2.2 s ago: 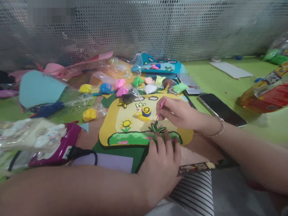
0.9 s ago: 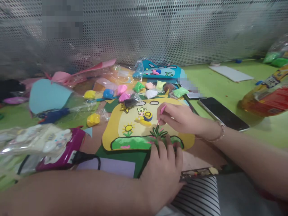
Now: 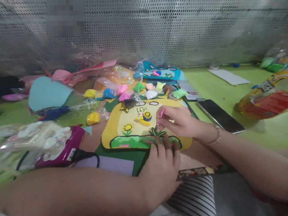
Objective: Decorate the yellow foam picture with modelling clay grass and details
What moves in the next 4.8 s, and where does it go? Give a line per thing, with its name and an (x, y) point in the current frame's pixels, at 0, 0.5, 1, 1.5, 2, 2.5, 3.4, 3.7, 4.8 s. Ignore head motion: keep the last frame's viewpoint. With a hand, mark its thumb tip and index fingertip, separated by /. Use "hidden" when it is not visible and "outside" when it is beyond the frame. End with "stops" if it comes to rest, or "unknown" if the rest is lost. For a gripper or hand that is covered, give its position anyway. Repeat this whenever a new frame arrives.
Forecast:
pink clay sculpting tool: (161, 117) (159, 117) (161, 114) (160, 116) (160, 115) (161, 117) (162, 112) (163, 107) (162, 108)
right hand: (158, 119)/(163, 123) (158, 120)/(163, 124) (159, 116)/(163, 120) (157, 117)/(162, 121) (158, 118)/(162, 121) (158, 122)/(159, 120) (158, 114)/(161, 114) (159, 112)/(162, 111) (158, 113)/(162, 112)

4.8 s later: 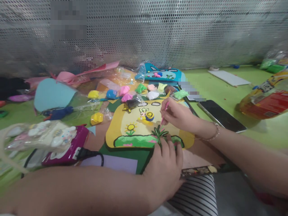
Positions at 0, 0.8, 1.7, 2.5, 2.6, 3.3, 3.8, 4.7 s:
right hand: (161, 113)/(164, 112) (162, 112)/(164, 112) (162, 111)/(164, 110) (162, 112)/(162, 111) (163, 112)/(163, 112) (163, 112)/(163, 111) (163, 113)/(163, 112) (169, 121)/(160, 124)

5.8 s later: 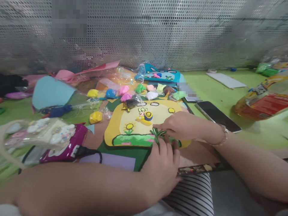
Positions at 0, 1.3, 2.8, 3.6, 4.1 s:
pink clay sculpting tool: hidden hidden (187, 103) (182, 93) (175, 107)
clear bag of black clay: (131, 103) (148, 95) (165, 108) (137, 96) (135, 100)
small piece of black clay: hidden hidden hidden (167, 92) (170, 106)
left hand: (182, 178)/(174, 144) (144, 99)/(146, 93) (164, 106)/(163, 104) (133, 98)/(133, 87) (173, 107)/(175, 104)
right hand: (167, 129)/(154, 127) (168, 101)/(160, 97) (170, 105)/(171, 109) (171, 95)/(165, 94) (168, 106)/(161, 107)

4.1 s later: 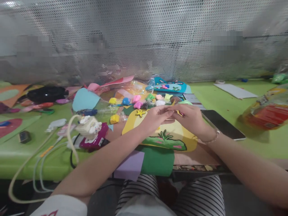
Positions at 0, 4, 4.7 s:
small piece of black clay: (173, 111) (172, 141) hidden
left hand: (175, 112)/(177, 109) (145, 131)/(162, 126) (145, 134)/(160, 121)
right hand: (172, 111)/(166, 111) (176, 118)/(165, 103) (154, 125)/(151, 103)

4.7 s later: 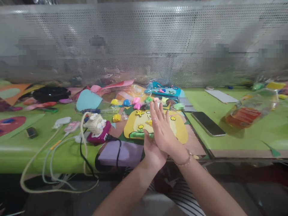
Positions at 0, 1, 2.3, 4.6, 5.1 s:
left hand: (145, 129)/(157, 119) (150, 126)/(158, 116) (144, 124)/(150, 114) unknown
right hand: (153, 120)/(151, 103) (153, 123)/(152, 105) (143, 120)/(142, 105) (141, 122)/(136, 110) (137, 121)/(134, 108)

